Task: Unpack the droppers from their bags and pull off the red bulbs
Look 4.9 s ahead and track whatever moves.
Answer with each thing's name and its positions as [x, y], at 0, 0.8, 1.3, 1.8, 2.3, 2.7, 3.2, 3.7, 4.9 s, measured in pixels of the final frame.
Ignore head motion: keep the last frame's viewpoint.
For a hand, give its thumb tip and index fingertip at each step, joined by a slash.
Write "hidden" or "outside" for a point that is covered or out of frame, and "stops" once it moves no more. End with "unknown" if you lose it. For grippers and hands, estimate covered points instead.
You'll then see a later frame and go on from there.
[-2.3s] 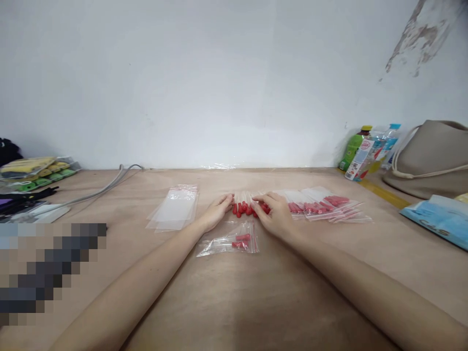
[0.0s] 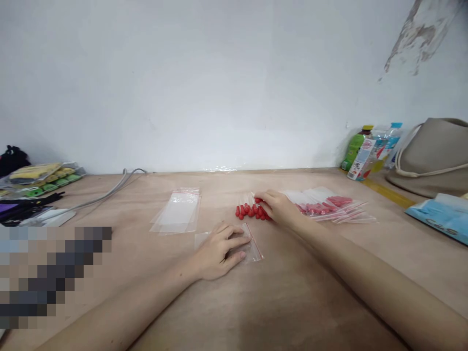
clear zip bag: [234, 244] [228, 253] [218, 241] [180, 210] [173, 218] stops
clear zip bag: [314, 204] [314, 204] [313, 201] [312, 200] [272, 208] [230, 255] [228, 248] [229, 253] [236, 247]
left hand: [244, 254]/[254, 241] [235, 233]/[237, 229] [214, 223]/[211, 214] [172, 209]/[167, 202] [203, 206]/[201, 200] [236, 240]/[238, 224] [237, 254]/[245, 229] [243, 238]/[249, 238] [237, 243]/[243, 223]
right hand: [262, 202]/[254, 200] [254, 256]/[251, 251] [302, 211]/[296, 200] [319, 211]/[318, 212] [302, 184]/[303, 187] [249, 235]/[249, 229] [250, 239]/[249, 223] [249, 241]/[253, 236] [250, 238]/[242, 234]

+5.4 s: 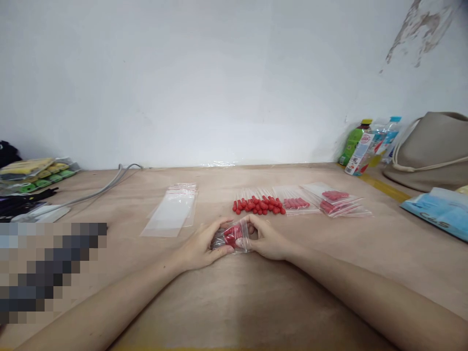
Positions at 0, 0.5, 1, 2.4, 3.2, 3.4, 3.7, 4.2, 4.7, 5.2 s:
clear zip bag: [230, 237] [230, 238] [228, 238] [221, 242] [223, 242] [228, 240] [227, 240] [230, 241] [229, 242] [226, 244]
bunch of red-bulb droppers: [232, 234] [235, 234] [240, 236] hidden [223, 203] stops
bunch of red-bulb droppers: hidden hidden hidden [229, 243] [230, 244] [231, 244] [233, 244] [248, 234] [277, 195] [235, 234]
right hand: [238, 242]/[238, 230] [242, 233]/[241, 228] [245, 249]/[237, 232] [257, 225]/[253, 225] [252, 233]/[248, 233] [246, 238]/[244, 237] [241, 254]/[242, 245] [253, 238]/[255, 230] [285, 191]/[281, 186] [243, 258]/[230, 249]

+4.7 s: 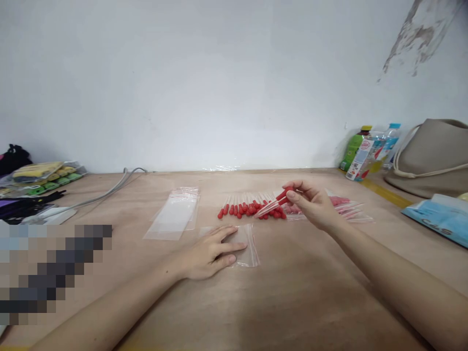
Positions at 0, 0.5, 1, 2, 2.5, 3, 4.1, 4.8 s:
clear zip bag: [230, 246] [227, 248] [227, 248] [230, 247] [228, 253] [172, 214] stops
clear zip bag: [294, 208] [294, 208] [294, 208] [294, 208] [293, 201] [294, 203] [301, 181] [249, 247]
bunch of red-bulb droppers: [277, 200] [236, 239] hidden hidden hidden hidden hidden hidden
left hand: [234, 258]/[245, 246] [241, 233]/[238, 231] unknown
right hand: [285, 196]/[282, 191] [244, 263]/[231, 253] [247, 263]/[240, 255] [247, 264]/[240, 256] [287, 201]/[286, 203] [302, 216]/[284, 208] [309, 190]/[314, 176] [252, 242]/[253, 229]

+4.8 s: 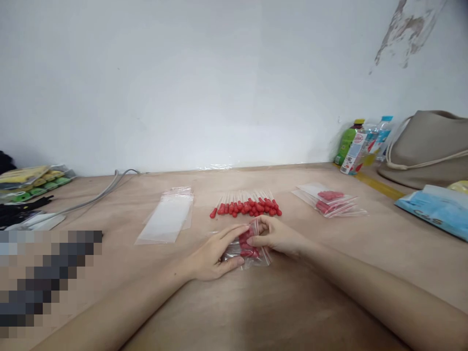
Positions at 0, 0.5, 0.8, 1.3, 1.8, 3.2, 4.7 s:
clear zip bag: [244, 247] [245, 250] [234, 261] [233, 260] [230, 259] [230, 252] [236, 243]
left hand: [241, 261]/[250, 229] [242, 247]/[250, 239] [248, 233]/[259, 228] [249, 236]/[253, 238] [244, 231]/[248, 237] [242, 230]/[246, 234] [234, 248]/[238, 230]
right hand: [248, 241]/[249, 228] [254, 238]/[254, 216] [246, 242]/[253, 219] [242, 244]/[254, 220] [261, 241]/[256, 243] [256, 234]/[257, 241] [248, 258]/[242, 237]

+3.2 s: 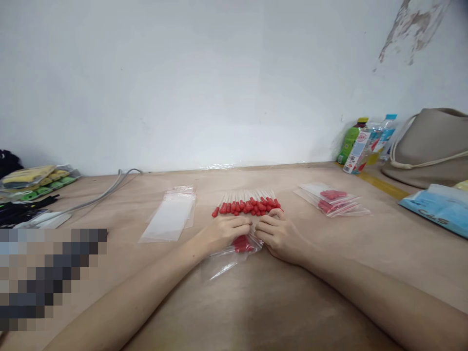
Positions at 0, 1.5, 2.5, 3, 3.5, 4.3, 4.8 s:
clear zip bag: [233, 251] [238, 242] [239, 236] stops
red-bulb dropper: hidden hidden hidden [252, 232] [296, 176] [284, 204] [286, 204]
left hand: [245, 229]/[248, 233] [236, 247]/[240, 229] [235, 241]/[238, 230] stops
right hand: [259, 232]/[259, 239] [250, 257]/[245, 236] [250, 237]/[246, 230] [256, 238]/[252, 231] [303, 180]/[303, 175] [287, 210]/[282, 205] [284, 212]/[280, 208]

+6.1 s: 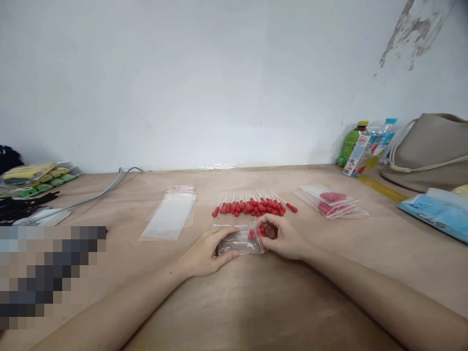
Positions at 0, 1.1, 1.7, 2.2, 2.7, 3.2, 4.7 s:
clear zip bag: [238, 240] [238, 234] [238, 235] [238, 242] [232, 256] [221, 253] [170, 214]
zip bag of red droppers: [329, 196] [329, 196] [329, 196] [326, 196] [325, 196] [261, 211] [236, 241]
bunch of red-bulb droppers: [251, 234] [291, 199] [284, 201] stops
left hand: [237, 252]/[241, 230] [234, 245]/[244, 231] [230, 238]/[237, 227] [226, 238]/[229, 227] [212, 215]/[208, 218] [219, 236]/[207, 238] [240, 247]/[249, 225]
right hand: [259, 240]/[256, 230] [292, 204]/[288, 196] [288, 206]/[288, 195] [319, 201]/[322, 196] [331, 190]/[328, 190] [285, 216]/[280, 213] [257, 239]/[253, 241]

